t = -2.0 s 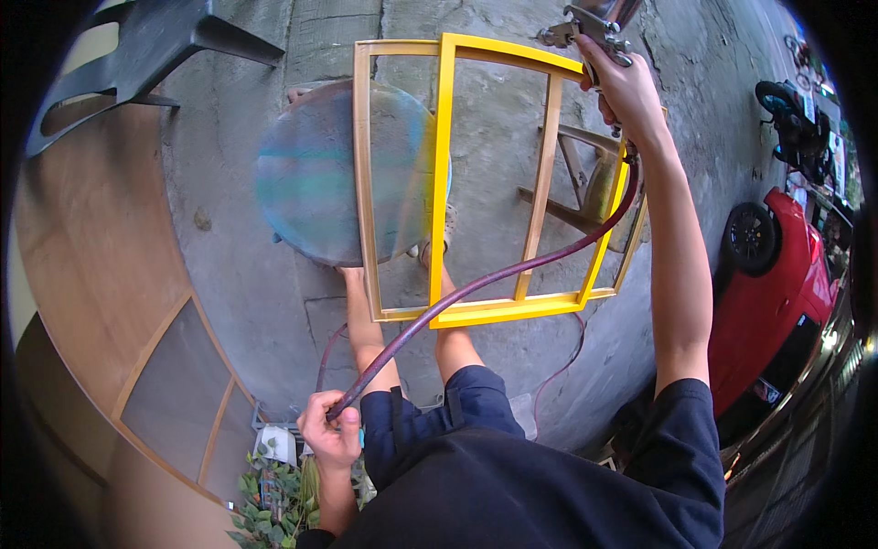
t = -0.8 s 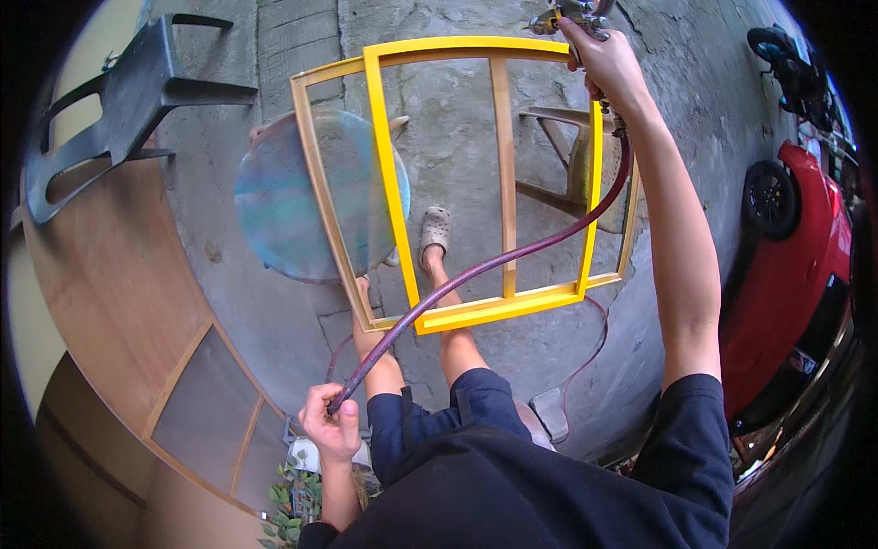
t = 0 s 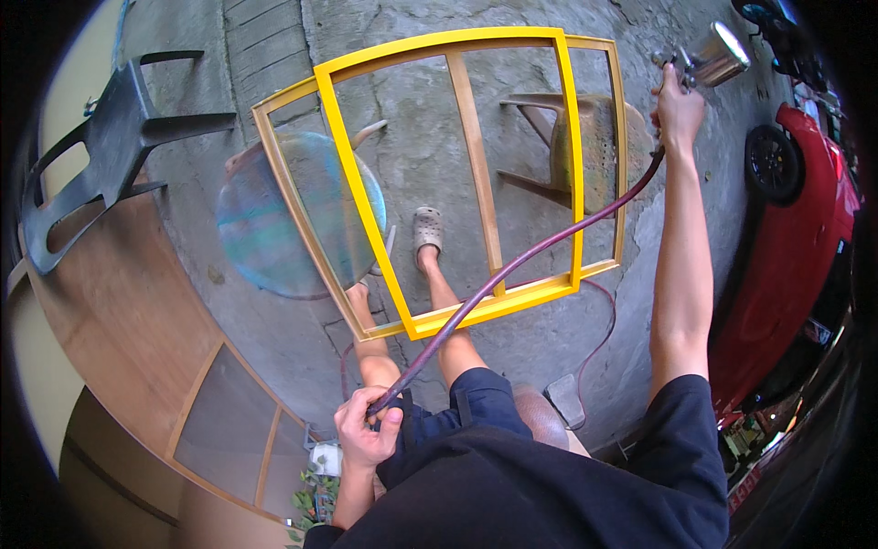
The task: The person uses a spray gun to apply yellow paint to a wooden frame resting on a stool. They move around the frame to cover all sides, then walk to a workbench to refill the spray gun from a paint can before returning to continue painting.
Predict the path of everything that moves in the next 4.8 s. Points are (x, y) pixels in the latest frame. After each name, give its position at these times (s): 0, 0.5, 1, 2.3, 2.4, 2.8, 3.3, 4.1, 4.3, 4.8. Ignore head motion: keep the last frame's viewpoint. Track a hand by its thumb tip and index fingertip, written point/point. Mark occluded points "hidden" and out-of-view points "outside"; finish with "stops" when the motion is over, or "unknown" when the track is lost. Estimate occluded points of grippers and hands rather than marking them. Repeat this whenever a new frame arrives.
silver spray gun with paint cup: (696, 65) (538, 50) (344, 94) (658, 190) (657, 189) (630, 170) (600, 161) (563, 317) (555, 378) (525, 417)
maroon air hose: (514, 264) (392, 307) (332, 330) (446, 324) (445, 325) (452, 338) (459, 342) (436, 361) (428, 365) (434, 381)
left hand: (401, 406)/(385, 395) (294, 433)/(291, 426) (256, 450)/(259, 446) (321, 396)/(324, 410) (322, 397)/(326, 411) (349, 416)/(354, 427) (368, 425)/(374, 433) (355, 407)/(345, 405) (340, 389)/(330, 383) (385, 372)/(382, 365)
right hand: (668, 63)/(657, 90) (507, 80)/(505, 105) (324, 141)/(338, 156) (627, 205)/(612, 196) (624, 205)/(609, 195) (605, 197)/(589, 189) (568, 197)/(557, 187) (510, 350)/(514, 319) (499, 394)/(506, 370) (482, 411)/(492, 396)

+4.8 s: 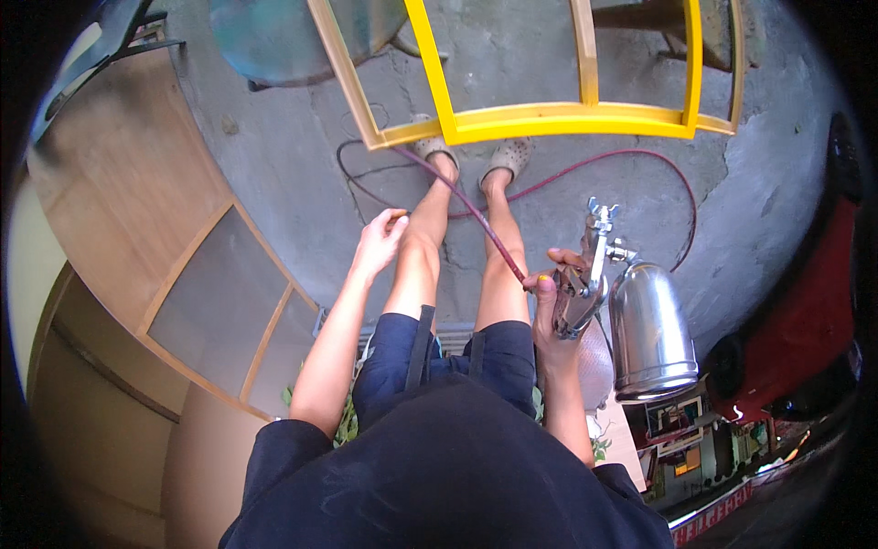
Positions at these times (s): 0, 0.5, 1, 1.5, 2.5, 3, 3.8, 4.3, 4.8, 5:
silver spray gun with paint cup: (617, 302) (624, 305) (624, 305) (637, 307) (703, 266) (732, 257) (736, 247) (729, 238) (737, 247) (734, 273)
maroon air hose: (473, 209) (540, 214) (575, 203) (596, 209) (676, 184) (699, 183) (697, 180) (685, 178) (691, 184) (684, 203)
left hand: (405, 218)/(403, 212) (433, 238)/(426, 249) (455, 225)/(441, 244) (477, 219)/(464, 230) (473, 218)/(457, 230) (632, 223)/(614, 228) (608, 229)/(597, 237) (600, 235)/(588, 245) (617, 236)/(606, 246) (603, 240)/(588, 246)
right hand: (547, 277)/(568, 254) (571, 282)/(594, 269) (589, 283)/(603, 269) (609, 291)/(621, 279) (687, 244)/(694, 237) (718, 237)/(721, 231) (719, 228)/(721, 220) (708, 221)/(712, 213) (715, 233)/(720, 224) (712, 265)/(720, 253)

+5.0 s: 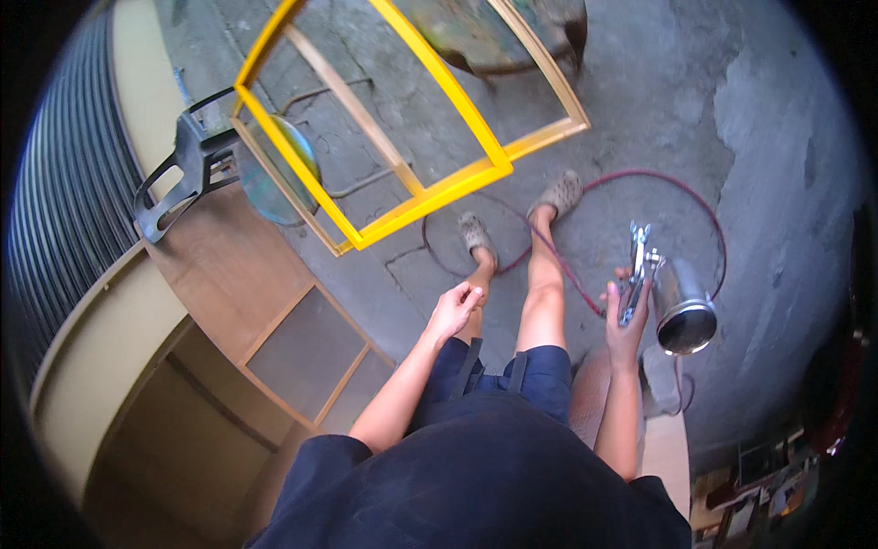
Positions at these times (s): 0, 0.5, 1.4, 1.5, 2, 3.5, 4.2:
silver spray gun with paint cup: (661, 288) (583, 413) (488, 489) (485, 495) (433, 503) (192, 380) (147, 334)
maroon air hose: (539, 233) (438, 332) (405, 436) (406, 444) (382, 465) (274, 420) (255, 376)
left hand: (479, 288)/(479, 296) (384, 308)/(388, 302) (381, 351)/(385, 353) (380, 358)/(384, 359) (362, 367)/(366, 371) (248, 355)/(249, 348) (214, 306)/(216, 298)
right hand: (612, 287)/(628, 269) (528, 399)/(551, 385) (456, 473)/(461, 467) (452, 478)/(457, 471) (406, 483)/(413, 483) (205, 394)/(202, 385) (156, 349)/(154, 340)

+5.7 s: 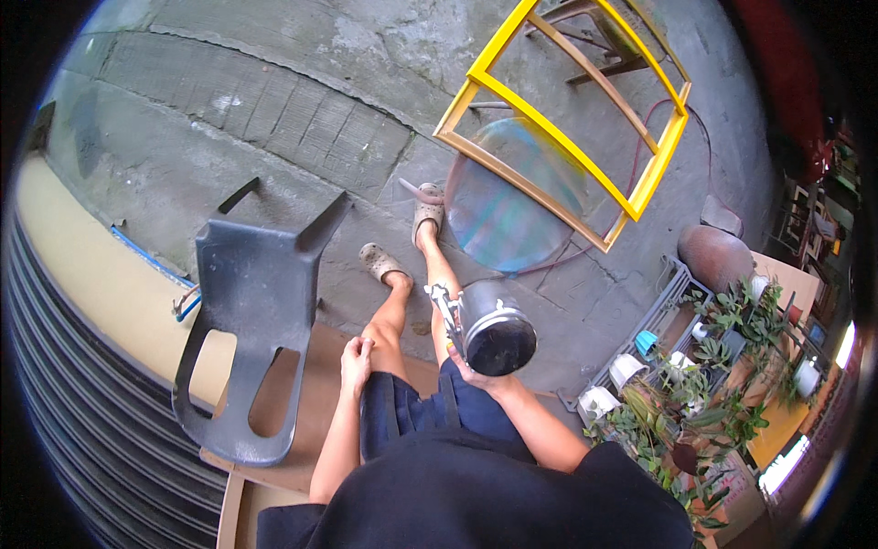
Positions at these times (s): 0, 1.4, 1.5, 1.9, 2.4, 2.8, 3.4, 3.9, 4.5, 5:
silver spray gun with paint cup: (477, 325) (511, 248) (509, 245) (506, 251) (511, 252) (502, 283) (594, 387) (686, 457) (725, 440) (769, 368)
maroon air hose: (639, 148) (604, 107) (599, 105) (600, 105) (597, 104) (603, 214) (703, 372) (729, 282) (617, 354) (658, 326)
left hand: (369, 339)/(370, 345) (399, 329)/(367, 320) (397, 329)/(367, 321) (391, 328)/(368, 320) (387, 327)/(373, 320) (376, 326)/(363, 315) (381, 340)/(374, 328) (579, 390)/(597, 375) (603, 339)/(597, 330) (638, 313)/(631, 307)
right hand: (450, 351)/(454, 323) (499, 239)/(486, 239) (493, 243)/(484, 238) (481, 253)/(478, 244) (487, 251)/(485, 248) (472, 303)/(477, 279) (548, 415)/(556, 396) (662, 475)/(671, 464) (714, 437)/(714, 429) (759, 371)/(751, 365)

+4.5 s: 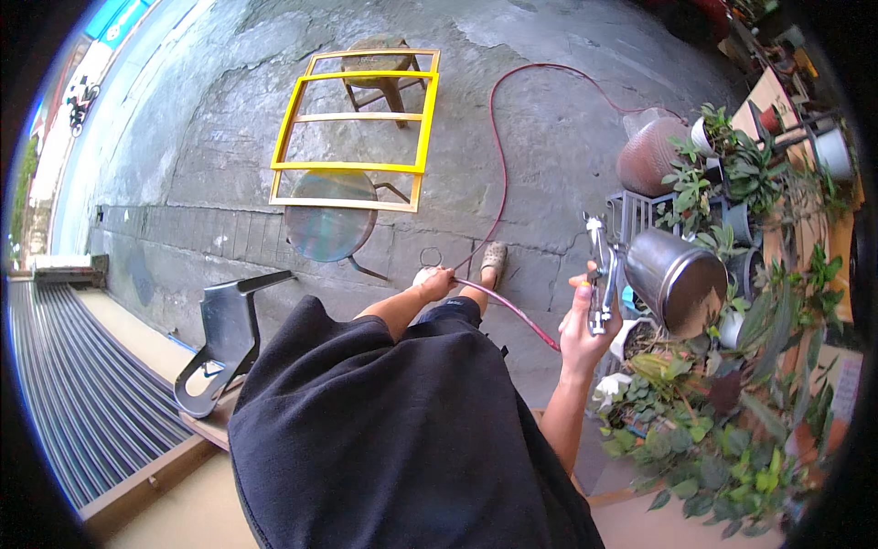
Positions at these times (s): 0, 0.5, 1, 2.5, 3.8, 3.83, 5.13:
silver spray gun with paint cup: (642, 279) (656, 136) (619, 55) outside outside outside (324, 27)
maroon air hose: (501, 299) (552, 248) (545, 198) (510, 20) (431, 13) (428, 14) (431, 42)
left hand: (456, 285)/(449, 281) (499, 247)/(494, 247) (506, 209)/(500, 211) (502, 45)/(494, 54) (481, 32)/(485, 36) (479, 33)/(482, 36) (500, 35)/(502, 53)
right hand: (583, 281)/(583, 273) (623, 150)/(615, 160) (607, 70)/(598, 78) outside outside outside (335, 30)/(332, 35)

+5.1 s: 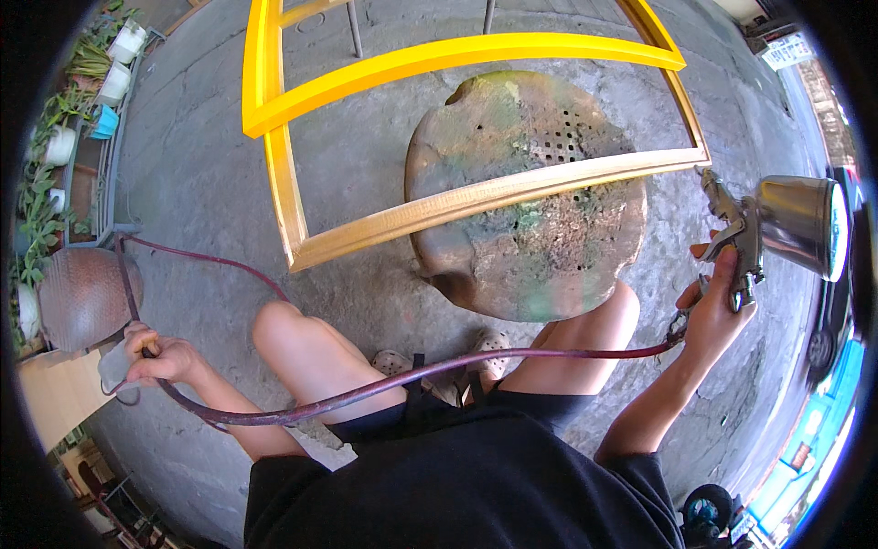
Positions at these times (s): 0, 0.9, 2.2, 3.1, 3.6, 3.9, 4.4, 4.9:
silver spray gun with paint cup: (763, 231) (712, 217) (732, 170) (773, 149) (728, 165) (636, 157) (406, 149) (302, 160)
maroon air hose: (405, 377) (378, 377) (414, 361) (484, 352) (419, 386) (367, 402) (312, 409) (297, 412)
left hand: (132, 379)/(152, 337) (125, 407)/(143, 366) (124, 427)/(137, 374) (151, 434)/(158, 367) (134, 452)/(144, 393) (135, 465)/(138, 413) (138, 482)/(135, 434) (138, 474)/(138, 428)
right hand: (729, 244)/(716, 234) (658, 250)/(649, 249) (688, 194)/(674, 185) (750, 152)/(736, 161) (683, 194)/(671, 197) (574, 220)/(573, 217) (361, 243)/(380, 229) (284, 262)/(306, 258)

